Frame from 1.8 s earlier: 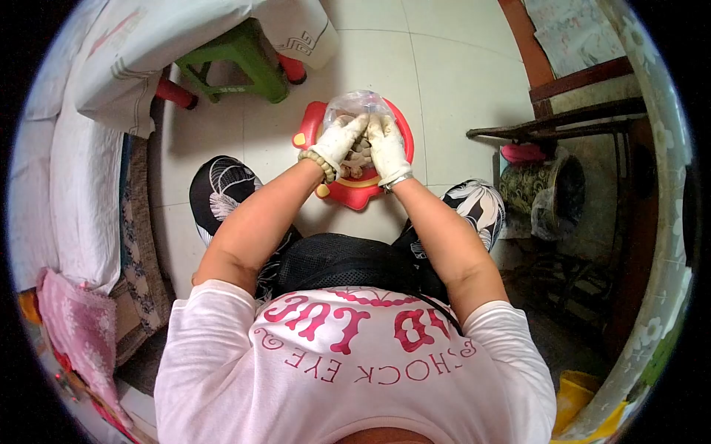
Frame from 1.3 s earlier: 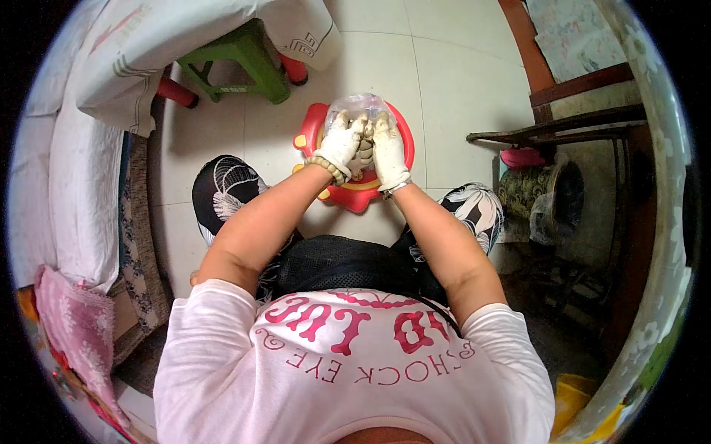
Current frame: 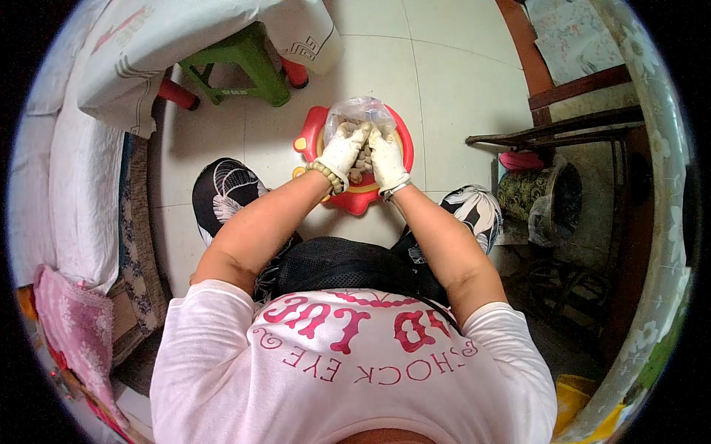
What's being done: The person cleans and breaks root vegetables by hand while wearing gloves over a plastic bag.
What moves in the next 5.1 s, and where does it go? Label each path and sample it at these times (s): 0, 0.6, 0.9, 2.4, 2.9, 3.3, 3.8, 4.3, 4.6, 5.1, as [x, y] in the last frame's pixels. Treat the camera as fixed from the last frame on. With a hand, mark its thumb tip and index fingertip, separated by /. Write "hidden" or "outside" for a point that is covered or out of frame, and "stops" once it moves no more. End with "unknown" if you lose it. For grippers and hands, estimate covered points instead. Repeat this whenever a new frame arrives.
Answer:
left hand: [368, 124]/[368, 130] [367, 123]/[369, 127] [365, 126]/[365, 131] [355, 127]/[355, 126] [361, 129]/[364, 126] [368, 134]/[375, 135] [358, 116]/[374, 124] [349, 120]/[361, 121] [343, 115]/[347, 113] [370, 139]/[364, 119]
right hand: [372, 127]/[365, 129] [384, 124]/[372, 125] [376, 129]/[367, 130] [360, 124]/[356, 126] [365, 133]/[360, 123] [376, 131]/[369, 126] [389, 125]/[381, 123] [392, 123]/[386, 121] [387, 124]/[386, 122] [376, 126]/[375, 123]

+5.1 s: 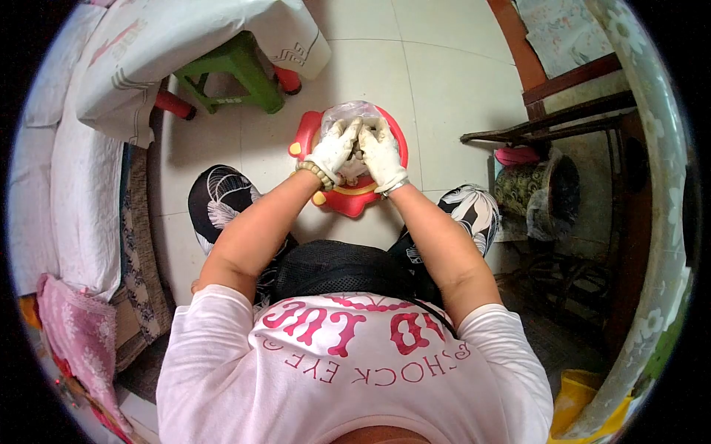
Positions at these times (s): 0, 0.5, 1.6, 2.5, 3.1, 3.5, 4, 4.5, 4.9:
left hand: [360, 142]/[354, 123] [345, 117]/[353, 117] [354, 121]/[349, 113] [349, 119]/[358, 120] [370, 136]/[368, 128] [367, 133]/[362, 125] [353, 125]/[350, 120] [350, 130]/[349, 123] [350, 124]/[358, 126]

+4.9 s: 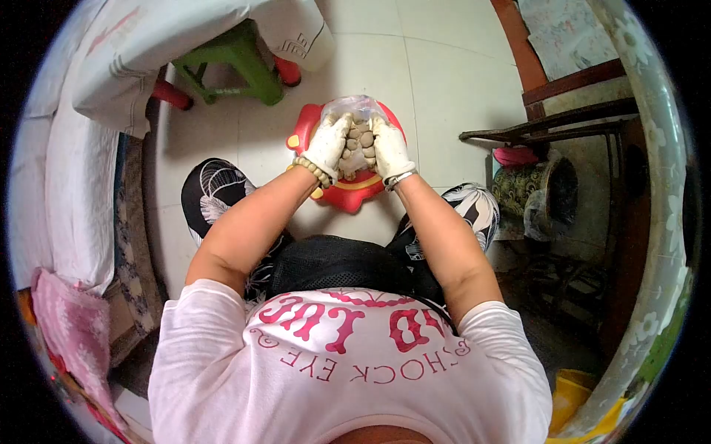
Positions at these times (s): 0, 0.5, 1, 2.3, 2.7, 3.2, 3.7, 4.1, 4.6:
clear plastic bag of scraps: [354, 120] [354, 120] [336, 123] [354, 118] stops
small brown root vegetable: hidden hidden hidden hidden [362, 144] [355, 131] [348, 129] [353, 130] [357, 129]
left hand: [349, 118]/[357, 121] [334, 114]/[339, 109] [350, 104]/[354, 108] [349, 110]/[348, 108] [360, 135]/[366, 135] [351, 122]/[361, 119] [346, 122]/[343, 117] [352, 122]/[346, 120] [356, 129]/[354, 122]
right hand: [375, 116]/[361, 123] [379, 118]/[376, 120] [380, 172]/[383, 167] [360, 153]/[363, 145] [365, 141]/[368, 130] [364, 126]/[356, 128] [349, 133]/[344, 133] [346, 140]/[341, 133] [353, 135]/[342, 136]

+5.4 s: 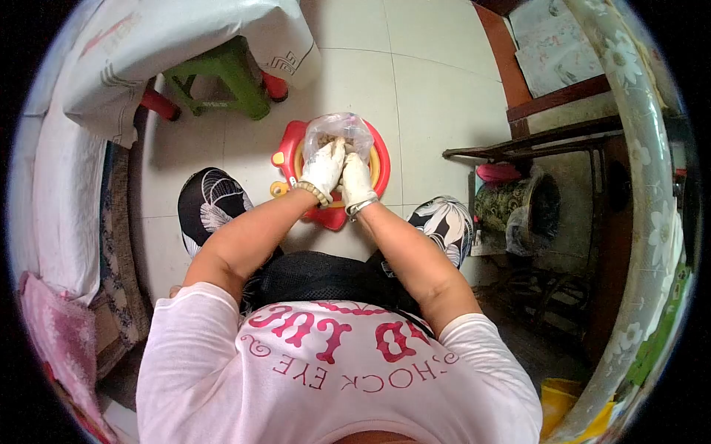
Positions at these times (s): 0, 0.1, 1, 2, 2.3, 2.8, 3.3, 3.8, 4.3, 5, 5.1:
right hand: [347, 154]/[340, 156] [346, 152]/[340, 155] [353, 143]/[348, 142] [356, 140]/[348, 142] [357, 141]/[347, 141] [358, 140]/[353, 140] [350, 140]/[345, 137] [350, 143]/[343, 142] [354, 143]/[346, 143] [348, 148]/[340, 150] [349, 148]/[341, 149]

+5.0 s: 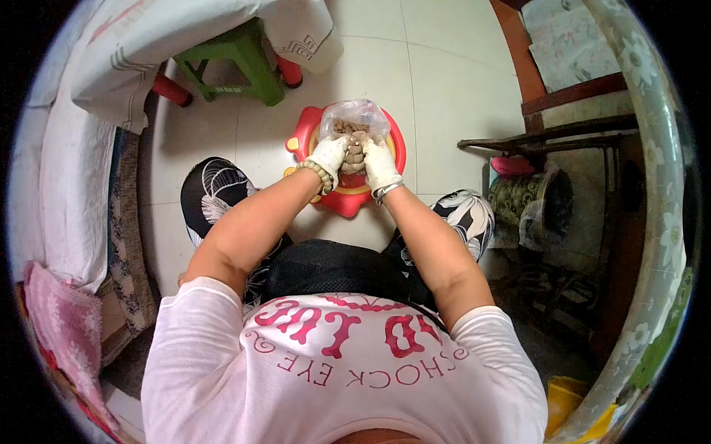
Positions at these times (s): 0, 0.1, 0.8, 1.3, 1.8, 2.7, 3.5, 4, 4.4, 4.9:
red and yellow plastic basin: [348, 160] [348, 160] [348, 160] [348, 160] [348, 160] [348, 160] [343, 155] [361, 141] stops
left hand: [351, 135]/[358, 139] [349, 135]/[356, 139] [343, 129]/[353, 129] [348, 131]/[359, 131] [341, 127]/[357, 129] [346, 138]/[349, 124] [310, 162]/[307, 155] [317, 158]/[317, 152] [307, 156]/[305, 145] [304, 132]/[300, 131]
right hand: [365, 133]/[356, 135] [366, 133]/[357, 134] [369, 131]/[360, 132] [349, 141]/[350, 136] [347, 145]/[350, 144] [362, 138]/[364, 129] [357, 141]/[359, 132] [367, 130]/[370, 125] [384, 134]/[384, 127] [393, 127]/[392, 126]

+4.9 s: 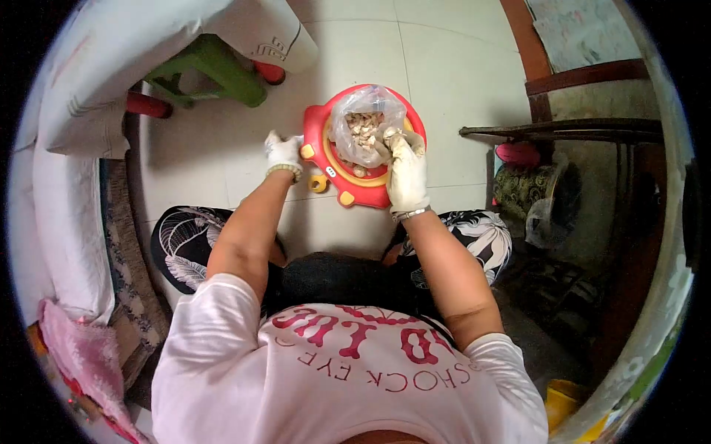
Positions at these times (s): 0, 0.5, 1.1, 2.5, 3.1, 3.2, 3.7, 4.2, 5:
left hand: [292, 138]/[287, 136] [344, 149]/[342, 141] [320, 176]/[312, 172] [336, 156]/[337, 146] [330, 141]/[347, 148] [332, 141]/[345, 151] [336, 142]/[349, 152] [339, 144]/[345, 148] [339, 149]/[339, 143]
right hand: [396, 134]/[395, 131] [403, 134]/[401, 128] [372, 138]/[373, 137] [349, 162]/[340, 162] [358, 149]/[351, 149] [358, 149]/[353, 146] [336, 154]/[335, 155] [346, 150]/[347, 148] [355, 149]/[352, 144]

